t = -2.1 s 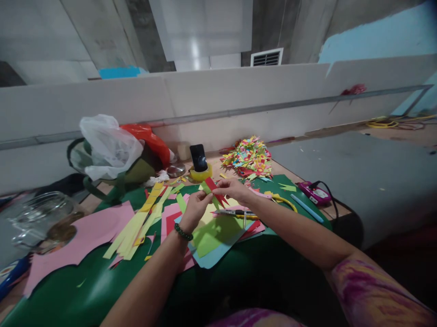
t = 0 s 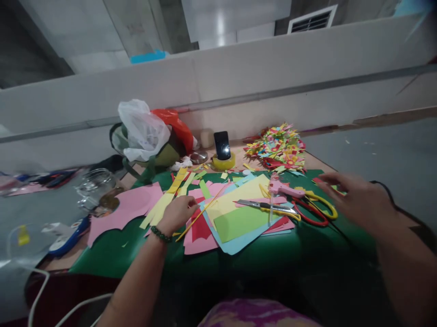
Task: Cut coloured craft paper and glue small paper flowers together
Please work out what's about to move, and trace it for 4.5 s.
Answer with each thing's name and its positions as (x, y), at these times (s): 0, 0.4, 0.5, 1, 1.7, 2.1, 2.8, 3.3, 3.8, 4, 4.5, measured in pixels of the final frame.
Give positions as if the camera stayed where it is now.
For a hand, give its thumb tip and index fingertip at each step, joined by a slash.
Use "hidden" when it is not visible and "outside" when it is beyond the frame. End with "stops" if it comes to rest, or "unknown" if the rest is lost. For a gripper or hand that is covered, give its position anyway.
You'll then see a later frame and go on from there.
green paper strip with notched end: (315, 184) (332, 186) stops
thin yellow paper strip: (193, 221) (200, 214) (202, 212) (213, 223) (204, 226) (203, 215) (214, 203) (223, 200) (221, 197) (216, 189) (221, 207)
left hand: (199, 206)/(198, 209) (201, 214)/(198, 215) (196, 215)/(195, 219) (222, 221)/(213, 224) (225, 192)/(228, 200) (220, 190)/(223, 206) (216, 180)/(223, 182) (220, 185)/(219, 189) (219, 185)/(216, 189) (216, 183)/(214, 183) (224, 207)/(221, 212)
right hand: (316, 184)/(317, 181) (290, 221)/(283, 216) (292, 221)/(284, 217) (234, 207)/(224, 213) (222, 178)/(220, 178) (228, 192)/(217, 188) (209, 195)/(218, 199) (216, 196)/(221, 202) (217, 195)/(219, 199) (220, 192)/(223, 196) (225, 205)/(226, 210)

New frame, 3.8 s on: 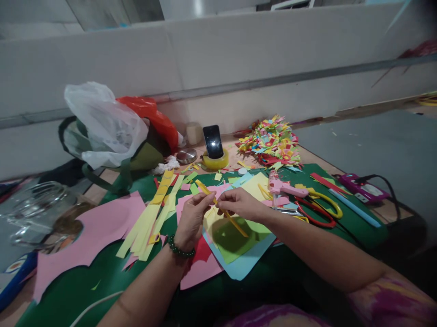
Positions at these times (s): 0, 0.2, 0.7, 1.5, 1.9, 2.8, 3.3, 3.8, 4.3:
thin yellow paper strip: (221, 208) (214, 198) (222, 219) (222, 212) (219, 207) (218, 207) (218, 208) (214, 190) (214, 196)
left hand: (219, 194)/(213, 198) (214, 192)/(211, 191) (225, 220)/(222, 227) (224, 213)/(220, 225) (219, 207)/(217, 216) (223, 200)/(227, 198) (225, 201)/(227, 209) (218, 198)/(213, 184) (215, 192)/(215, 194)
right hand: (215, 206)/(218, 210) (219, 201)/(223, 206) (226, 216)/(228, 222) (229, 210)/(232, 217) (228, 206)/(231, 213) (222, 197)/(222, 191) (222, 196)/(223, 190) (225, 185)/(230, 181) (216, 197)/(220, 192)

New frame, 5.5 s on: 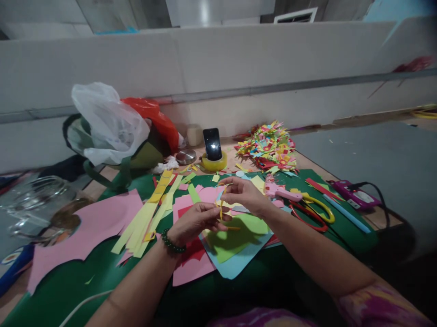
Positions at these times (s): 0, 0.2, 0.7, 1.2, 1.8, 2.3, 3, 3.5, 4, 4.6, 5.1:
left hand: (224, 209)/(227, 215) (225, 209)/(228, 214) (222, 205)/(225, 210) (223, 206)/(226, 210) (223, 210)/(221, 211) (225, 212)/(221, 208) (225, 218)/(227, 211) (226, 217)/(227, 219) (221, 220)/(225, 222) (224, 220)/(227, 223) (227, 216)/(225, 215)
right hand: (220, 199)/(220, 186) (222, 198)/(219, 184) (219, 202)/(218, 184) (219, 201)/(217, 184) (218, 202)/(217, 185) (216, 199)/(216, 190) (221, 184)/(218, 189) (221, 191)/(221, 196) (218, 191)/(217, 197) (221, 188)/(217, 180) (223, 192)/(221, 183)

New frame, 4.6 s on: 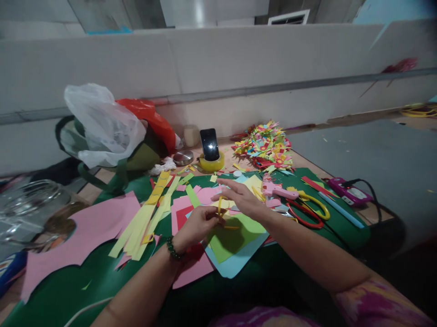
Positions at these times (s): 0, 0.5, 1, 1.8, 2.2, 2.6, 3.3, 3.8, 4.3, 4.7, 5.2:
thin yellow paper strip: (220, 204) (217, 201) (217, 204) (211, 201) (209, 205) (225, 229) (220, 226) stops
thin yellow paper strip: (227, 227) (227, 227) (227, 227) (227, 227) (227, 227) (227, 227) (205, 245) (208, 244) (206, 244) (206, 246) (205, 242)
pink hot glue gun: (279, 191) (279, 191) (279, 191) (279, 191) (279, 191) (279, 191) (279, 191) (272, 190) (285, 174) (337, 180) (302, 212)
left hand: (222, 220)/(225, 223) (226, 216)/(224, 215) (225, 213)/(222, 199) (221, 208)/(219, 187) (210, 198)/(213, 195) (219, 226)/(215, 224) (202, 243)/(197, 228) (200, 242)/(203, 239) (198, 244)/(202, 241) (201, 248)/(204, 245) (195, 242)/(197, 248)
right hand: (219, 188)/(215, 180) (221, 192)/(219, 183) (226, 182)/(221, 175) (215, 210)/(218, 213) (219, 216)/(217, 206) (304, 273)/(289, 279) unknown

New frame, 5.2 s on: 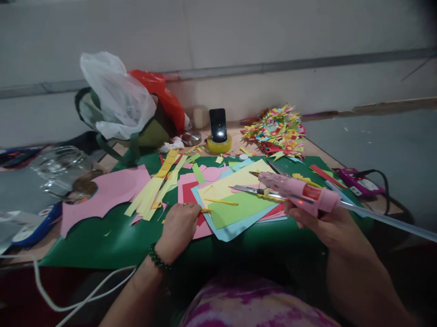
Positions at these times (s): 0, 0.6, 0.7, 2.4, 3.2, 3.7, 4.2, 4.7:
thin yellow paper strip: (206, 211) (226, 205) (229, 210) (223, 208) (230, 209) (230, 212) (230, 213) (226, 216)
pink hot glue gun: (300, 191) (272, 206) (263, 215) (256, 214) (272, 206) (256, 208) (274, 192) (277, 172)
left hand: (197, 212)/(198, 217) (217, 216)/(223, 220) (218, 222)/(225, 223) (216, 225)/(226, 223) (216, 219)/(227, 211) (217, 218)/(227, 213) (219, 216)/(225, 217) (219, 205)/(218, 210)
right hand: (286, 206)/(278, 201) (268, 219)/(262, 218) (263, 226)/(263, 228) (257, 226)/(253, 222) (269, 219)/(267, 225) (254, 219)/(250, 215) (270, 202)/(265, 199) (279, 180)/(276, 174)

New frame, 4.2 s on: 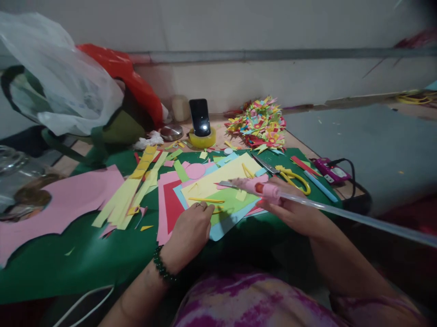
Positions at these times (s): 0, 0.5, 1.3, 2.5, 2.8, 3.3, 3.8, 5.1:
thin yellow paper strip: (206, 201) (212, 206) (194, 172) (168, 164) (176, 168) (176, 167) (168, 166) (190, 160)
thin yellow paper strip: (216, 212) (212, 215) hidden (185, 172) (191, 157) (205, 168) (185, 173) (195, 173)
pink hot glue gun: (259, 188) (261, 166) hidden (265, 172) stops
left hand: (204, 217)/(211, 216) (204, 205)/(204, 209) (201, 176)/(193, 173) (182, 161)/(174, 165) (191, 166)/(184, 169) (194, 167)/(187, 170) (185, 163)/(178, 167) (193, 162)/(195, 167)
right hand: (256, 198)/(250, 195) (263, 173)/(259, 168) (222, 166)/(222, 160) (185, 173)/(187, 179) (193, 162)/(195, 167) (195, 164)/(193, 168) (188, 170)/(190, 172) (194, 168)/(194, 170)

